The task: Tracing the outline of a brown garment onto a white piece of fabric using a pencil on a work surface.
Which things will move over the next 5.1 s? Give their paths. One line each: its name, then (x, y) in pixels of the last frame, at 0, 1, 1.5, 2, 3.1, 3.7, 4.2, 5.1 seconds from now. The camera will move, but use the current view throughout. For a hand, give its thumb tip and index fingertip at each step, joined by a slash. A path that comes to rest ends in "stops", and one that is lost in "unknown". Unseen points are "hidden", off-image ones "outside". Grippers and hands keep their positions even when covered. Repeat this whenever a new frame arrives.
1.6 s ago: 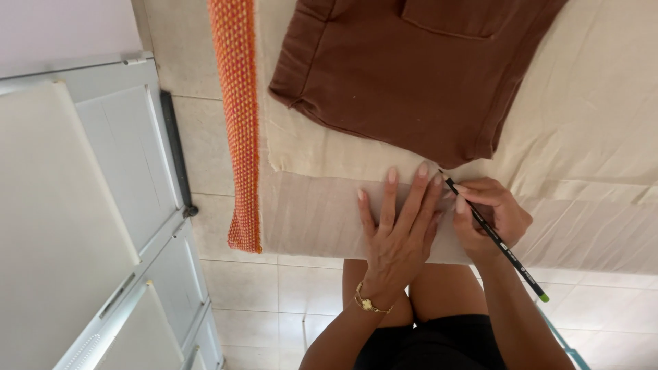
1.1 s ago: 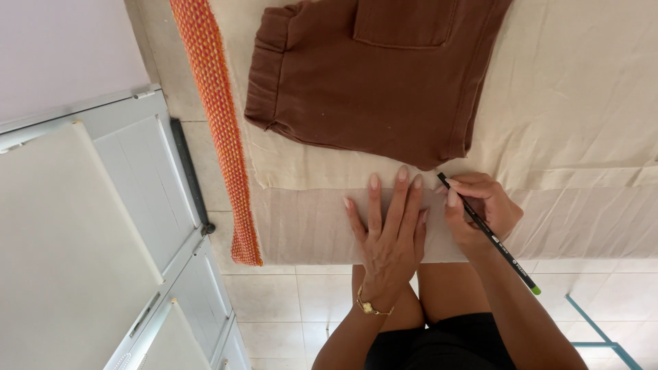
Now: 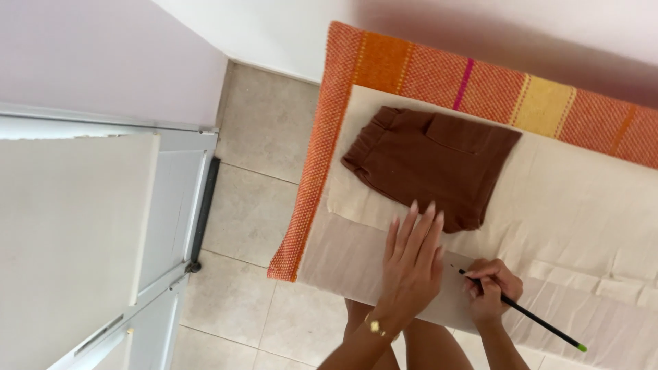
black pencil with green end: (520, 308) (429, 94) (438, 83) (416, 100) (481, 108) (476, 118) (468, 120) (483, 104)
left hand: (442, 243)/(441, 216) (456, 155)/(428, 114) (459, 156)/(429, 112) (460, 157)/(442, 119) (455, 157)/(441, 114) (451, 157)/(440, 117) (449, 157)/(438, 116) (425, 162)/(434, 133)
right hand: (481, 278)/(471, 280) (398, 89)/(399, 66) (409, 81)/(411, 74) (404, 110)/(416, 102) (444, 84)/(443, 85) (443, 94)/(439, 103) (433, 97)/(430, 107) (462, 83)/(465, 77)

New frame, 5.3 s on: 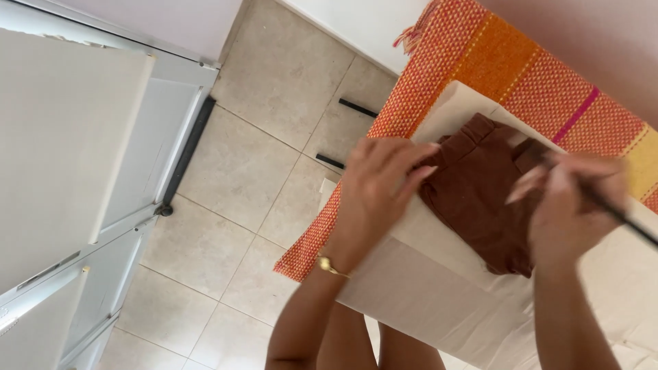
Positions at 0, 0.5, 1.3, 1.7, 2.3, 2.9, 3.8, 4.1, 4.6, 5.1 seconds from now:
black pencil with green end: (601, 200) (470, 256) (507, 148) (508, 136) (497, 122) (504, 203) (491, 206) (489, 204) (485, 201) (484, 201)
small brown shorts: (502, 190) (506, 192) (506, 200) (514, 201) (511, 198) (522, 196) (537, 193) (533, 196) (524, 195) (526, 195)
left hand: (434, 169)/(438, 151) (434, 174)/(434, 143) (437, 175)/(426, 166) (432, 175)/(421, 169) (430, 176)/(417, 168) (512, 145)/(513, 123) (465, 167)/(491, 65) (457, 171)/(509, 66) (453, 181)/(440, 156) (506, 138)/(483, 126)
right hand: (555, 173)/(562, 172) (440, 217)/(433, 211) (491, 140)/(469, 145) (480, 129)/(489, 146) (503, 126)/(501, 123) (458, 183)/(489, 186) (460, 189)/(484, 163) (459, 190)/(482, 164) stops

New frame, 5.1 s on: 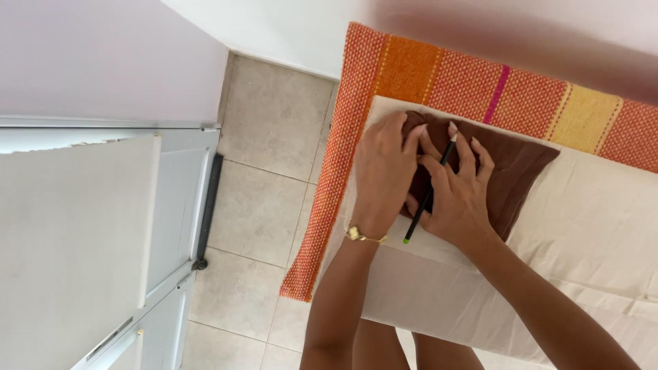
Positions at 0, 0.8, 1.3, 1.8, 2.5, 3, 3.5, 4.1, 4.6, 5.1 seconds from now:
black pencil with green end: (431, 189) (430, 186) (430, 187) (451, 191) (435, 208) (478, 229) (430, 236) (476, 226) (553, 169) (450, 206)
small brown shorts: (465, 175) (465, 176) (458, 175) (444, 176) (452, 176) (454, 170) (448, 175) (450, 175) (469, 186) (481, 178)
left hand: (428, 131)/(409, 125) (390, 169)/(407, 125) (383, 173)/(383, 126) (374, 237)/(371, 216) (399, 165)/(371, 160) (382, 176)/(371, 159) (378, 174)/(367, 162) (391, 172)/(372, 160) (448, 200)/(453, 170) (474, 217)/(462, 182)
right hand: (404, 188)/(420, 160) (405, 184)/(420, 159) (401, 185)/(420, 162) (423, 178)/(434, 170) (415, 192)/(407, 188) (422, 206)/(409, 192) (396, 203)/(393, 203) (444, 202)/(442, 204) (531, 153)/(530, 131) (430, 200)/(430, 193)

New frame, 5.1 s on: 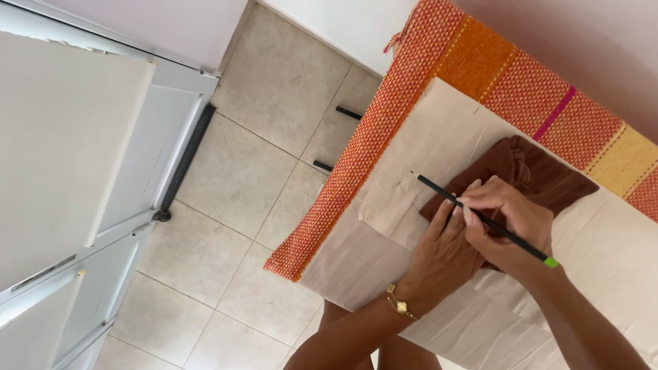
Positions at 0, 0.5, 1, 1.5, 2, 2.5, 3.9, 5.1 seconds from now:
black pencil with green end: (484, 219) (473, 224) (480, 219) (492, 209) (505, 197) (513, 191) (618, 179) (530, 196)
small brown shorts: (509, 197) (508, 195) (509, 197) (508, 198) (509, 196) (511, 199) (512, 196) (498, 183)
left hand: (492, 235)/(493, 197) (489, 235)/(495, 195) (489, 241)/(496, 202) (489, 240)/(492, 205) (497, 236)/(496, 197) (500, 235)/(498, 194) (498, 233)/(503, 193) (490, 179)/(521, 136)
right hand: (462, 208)/(465, 200) (452, 210)/(458, 212) (458, 202)/(463, 216) (469, 200)/(475, 200) (483, 188)/(487, 185) (493, 179)/(499, 176) (609, 168)/(609, 168) (492, 183)/(541, 152)

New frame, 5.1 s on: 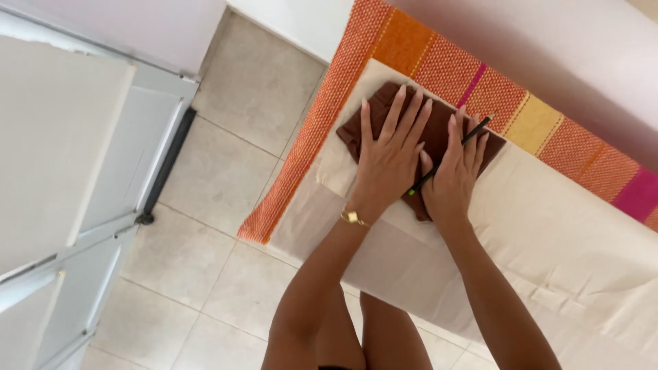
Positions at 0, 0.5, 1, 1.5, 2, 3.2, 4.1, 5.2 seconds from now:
black pencil with green end: (450, 155) (452, 151) (514, 223) (504, 244) (469, 222) (522, 153) (400, 286) (497, 240)
small brown shorts: (422, 144) (423, 158) (423, 158) (423, 158) (423, 158) (426, 160) (399, 182) (400, 189)
left hand: (417, 141)/(433, 103) (352, 261)/(353, 230) (350, 227)/(365, 201) (348, 218)/(354, 186) (343, 215)/(353, 186) (407, 112)/(394, 86) (302, 199)/(314, 204) (371, 164)/(357, 148)
right hand: (422, 147)/(454, 118) (424, 147)/(446, 121) (479, 211)/(504, 185) (472, 240)/(482, 224) (440, 227)/(441, 216) (483, 151)/(508, 138) (385, 298)/(380, 283) (412, 214)/(405, 213)

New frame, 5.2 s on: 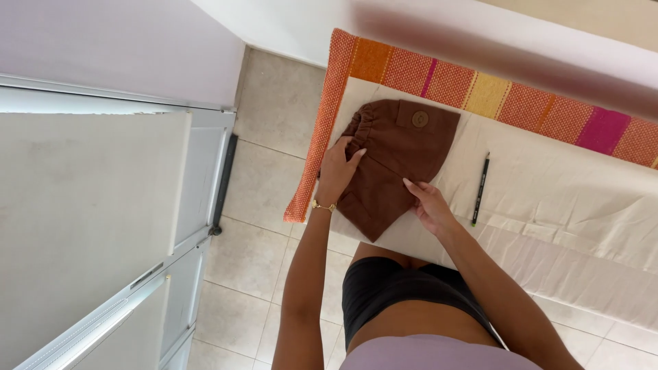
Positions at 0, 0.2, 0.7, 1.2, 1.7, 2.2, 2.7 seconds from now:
small brown shorts: (391, 162) (390, 160) (388, 157) (413, 165) (516, 208) outside (544, 279)
left hand: (364, 149)/(353, 140) (361, 142)/(357, 140) (360, 149)/(345, 141) (377, 160)/(374, 166) (459, 223)/(430, 235) outside (536, 279)/(515, 249)
right hand: (406, 180)/(403, 180) (407, 176)/(412, 181) (408, 179)/(413, 180) (463, 178)/(462, 180) (604, 217)/(604, 214) outside (594, 260)/(592, 255)

